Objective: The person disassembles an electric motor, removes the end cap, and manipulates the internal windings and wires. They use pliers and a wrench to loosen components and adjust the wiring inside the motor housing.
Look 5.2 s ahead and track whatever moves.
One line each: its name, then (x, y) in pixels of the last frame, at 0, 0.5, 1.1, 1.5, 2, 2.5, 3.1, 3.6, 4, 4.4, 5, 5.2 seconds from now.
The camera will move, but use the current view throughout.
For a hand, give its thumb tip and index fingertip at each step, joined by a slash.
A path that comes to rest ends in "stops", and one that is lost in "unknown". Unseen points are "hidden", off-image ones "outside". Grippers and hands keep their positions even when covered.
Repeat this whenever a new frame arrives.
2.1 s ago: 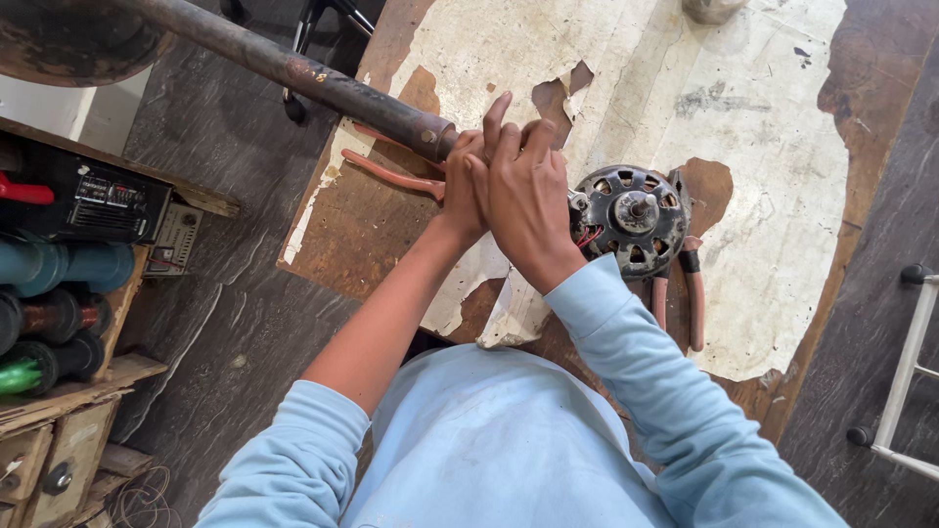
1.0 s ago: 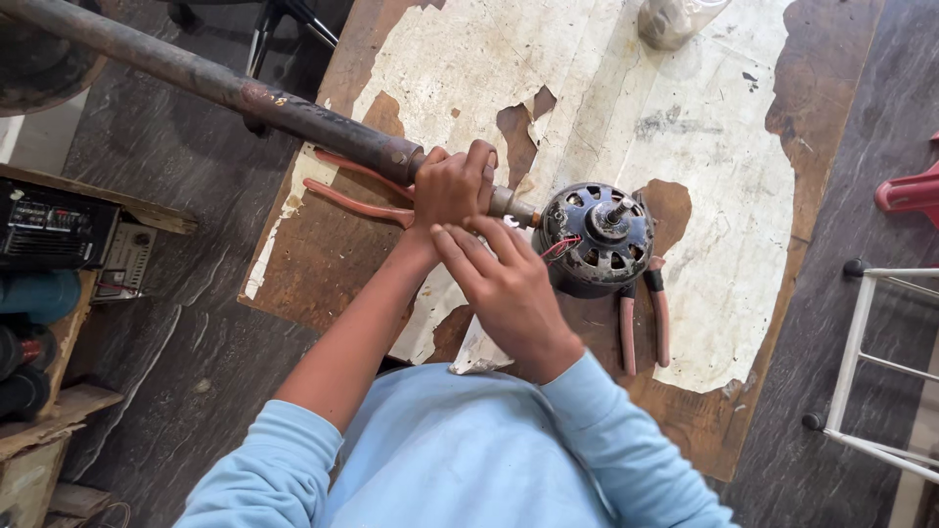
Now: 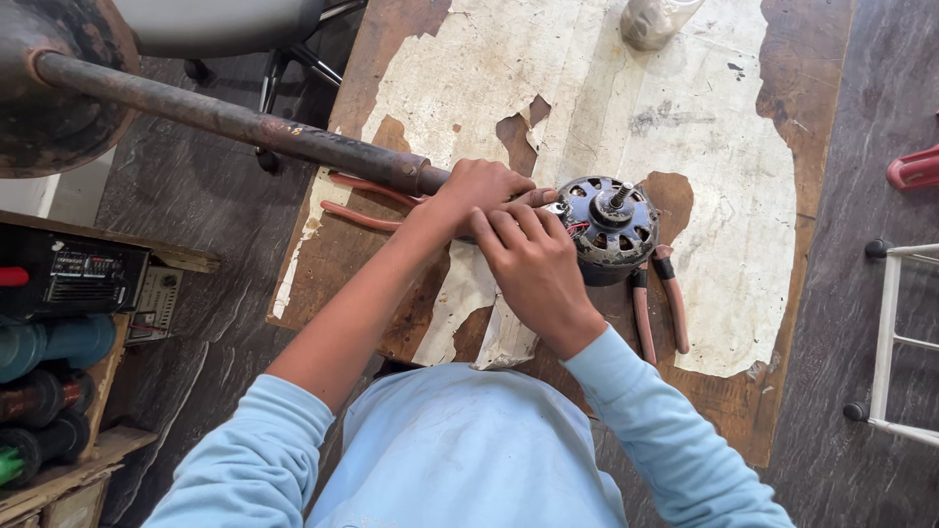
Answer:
black fan motor on rusty pedestal stand: (605, 229) (601, 227) (601, 238) (596, 238) (592, 242) (590, 241) (585, 239) (589, 240) (590, 241) (591, 242) (588, 238) (592, 231)
small silver wrench: (555, 210) (596, 182) (634, 157) (628, 150) stops
left hand: (552, 200)/(529, 202) (560, 210)/(577, 193) (570, 221)/(546, 219) (580, 228)/(561, 199) (578, 221)/(562, 204) (568, 220)/(564, 206) (568, 215)/(557, 204) (577, 214)/(558, 202) (567, 216)/(564, 210) (578, 229)/(566, 210) (565, 211)/(548, 205) (573, 202)/(556, 188)
right hand: (495, 248)/(481, 211) (710, 210)/(696, 182) (647, 181)/(647, 164) (633, 204)/(611, 181) (598, 186)/(593, 178) (589, 189)/(588, 175) (590, 191)/(589, 179) (601, 178)/(590, 181) (607, 175)/(590, 184) (606, 177)/(589, 187) (605, 170)/(589, 183) (607, 159)/(593, 175)

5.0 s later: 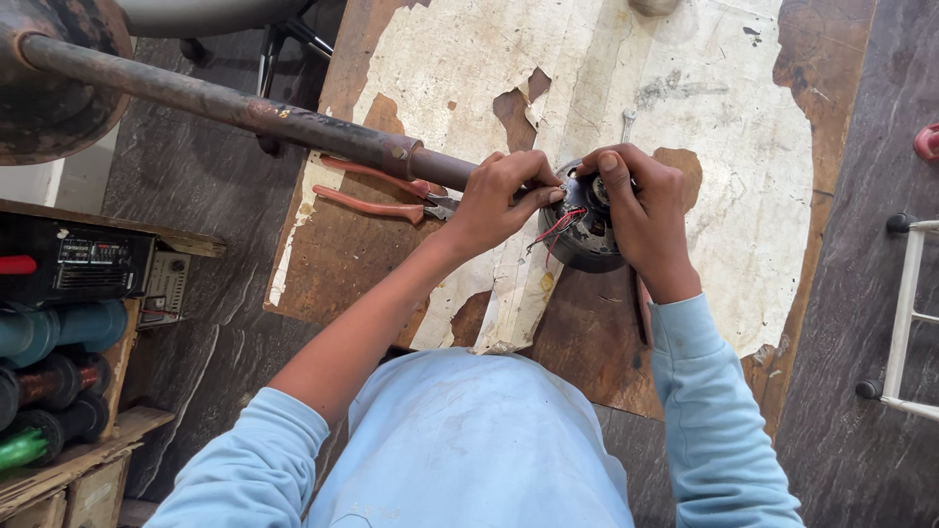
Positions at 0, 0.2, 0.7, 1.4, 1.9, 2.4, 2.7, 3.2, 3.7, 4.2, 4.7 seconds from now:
left hand: (561, 194)/(544, 188) (570, 184)/(553, 169) (557, 195)/(564, 187) (566, 198)/(563, 186) (561, 210)/(562, 204) (574, 187)/(558, 181) (572, 200)/(551, 183) (574, 182)/(552, 173) (571, 186)/(559, 181) (568, 180)/(545, 177) (560, 163)/(548, 160)
right hand: (602, 150)/(586, 164) (605, 138)/(591, 155) (601, 149)/(588, 166) (596, 146)/(588, 166) (551, 116)/(570, 160) (586, 118)/(579, 130) (561, 145)/(572, 149) (568, 144)/(576, 152) (570, 139)/(578, 146) (564, 149)/(572, 152) (567, 151)/(574, 151)

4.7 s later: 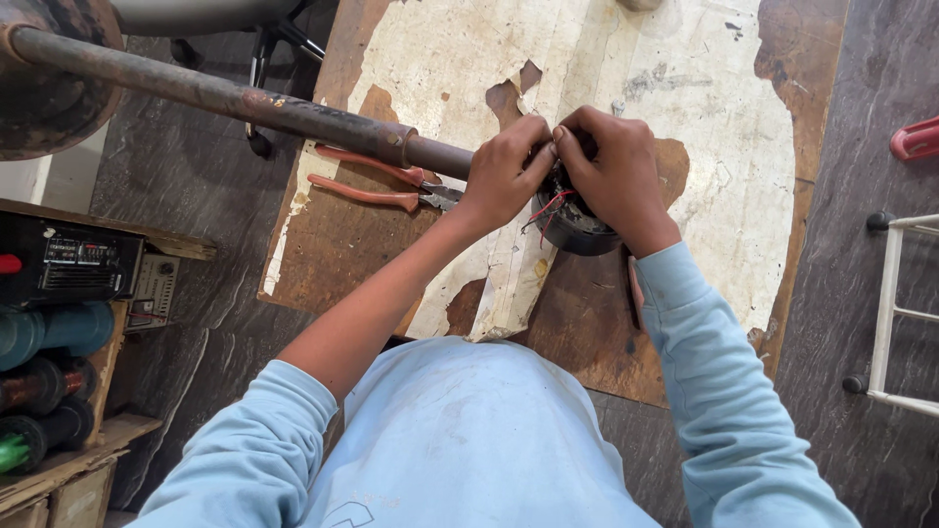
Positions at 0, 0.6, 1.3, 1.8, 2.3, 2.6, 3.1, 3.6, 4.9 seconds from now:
black fan motor on rusty pedestal stand: (577, 214) (583, 200) (590, 199) (594, 205) (591, 212) (589, 212) (585, 210) (588, 214) (579, 223)
large pliers with pink and black handles: (635, 285) (635, 285) (635, 285) (635, 285) (635, 285) (664, 248) (727, 181) (729, 176) (548, 42)
left hand: (552, 147)/(541, 144) (536, 124)/(522, 112) (565, 179)/(545, 185) (623, 123)/(620, 124) (645, 176)/(633, 168) (641, 184)/(628, 178) (608, 143)/(585, 150) (611, 141)/(591, 149) (613, 149)/(597, 183)
right hand: (559, 132)/(566, 133) (584, 110)/(570, 124) (650, 88)/(627, 96) (650, 125)/(638, 113) (627, 238)/(656, 197) (626, 219)/(659, 195) (709, 246)/(705, 218) (730, 242)/(717, 217) (628, 242)/(626, 189)

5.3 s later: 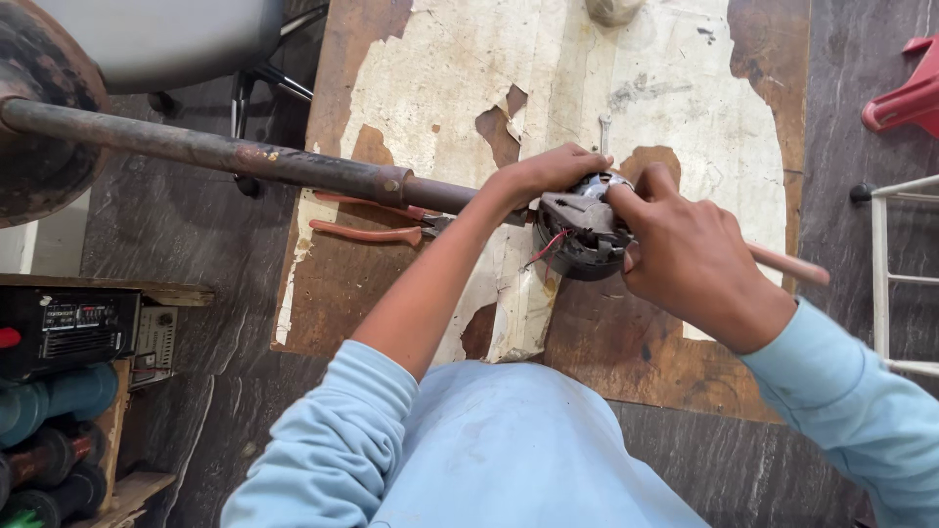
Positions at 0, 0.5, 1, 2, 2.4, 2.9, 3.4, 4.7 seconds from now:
large pliers with pink and black handles: (624, 224) (593, 228) (565, 212) (556, 207) (565, 199) (585, 224) (589, 238) (534, 206)
right hand: (639, 261)/(625, 212) (648, 252)/(608, 202) (654, 222)/(608, 176) (659, 224)/(618, 181) (662, 215)/(607, 165) (669, 227)/(615, 174) (668, 216)/(619, 173) (665, 205)/(608, 167)

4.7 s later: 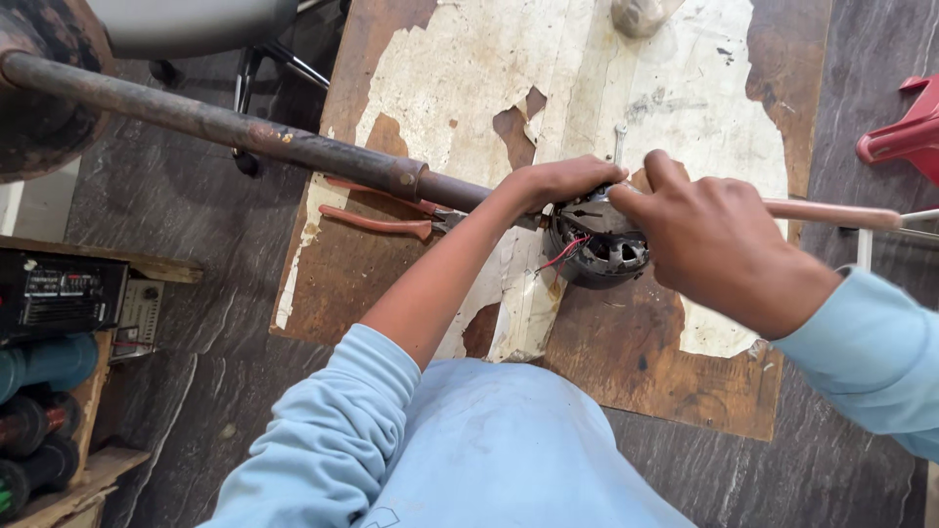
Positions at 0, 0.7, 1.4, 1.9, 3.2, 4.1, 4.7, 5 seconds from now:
black fan motor on rusty pedestal stand: (597, 241) (601, 238) (616, 232) (615, 230) (621, 213) (626, 146) stops
large pliers with pink and black handles: (624, 216) (654, 192) (669, 257) (696, 230) (748, 243) (614, 278) (596, 273) (603, 265)
left hand: (619, 176)/(618, 199) (623, 172)/(631, 179) (603, 292)/(604, 172) (609, 284)/(592, 170) (615, 273)/(596, 149) (623, 219)/(591, 54) (614, 212)/(590, 59) (621, 218)/(597, 64)
right hand: (681, 220)/(627, 178) (667, 222)/(664, 176) (654, 270)/(653, 236) (679, 266)/(698, 200) (719, 253)/(735, 204) (625, 246)/(620, 236) (603, 249)/(599, 244) (613, 239)/(614, 239)

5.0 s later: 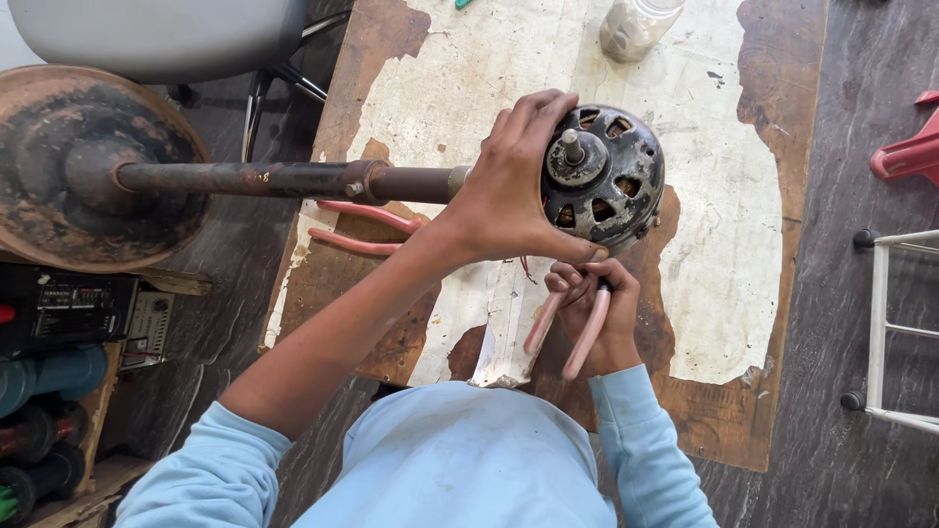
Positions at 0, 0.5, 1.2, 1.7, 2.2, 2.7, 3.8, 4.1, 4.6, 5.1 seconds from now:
black fan motor on rusty pedestal stand: (597, 176) (599, 183) (598, 181) (600, 181) (597, 185) (604, 200) (587, 244) (583, 248) (598, 193) (597, 137)
large pliers with pink and black handles: (582, 290) (588, 304) (577, 302) (577, 304) (569, 303) (601, 300) (601, 313) (601, 313) (620, 302) (583, 262)
left hand: (591, 247)/(565, 97) (590, 251)/(573, 106) (594, 250)/(573, 100) (594, 250)/(574, 102) (595, 253)/(573, 108) (604, 263)/(586, 131) (509, 283)/(547, 192) (532, 300)/(546, 188) (580, 192)/(553, 172) (578, 102)/(532, 158)
right hand: (593, 265)/(594, 264) (597, 283)/(593, 274) (580, 288)/(580, 278) (573, 291)/(573, 276) (566, 290)/(564, 272) (581, 310)/(617, 289) (560, 304)/(633, 241) (574, 309)/(634, 271) (616, 294)/(617, 288) (556, 267)/(608, 255)

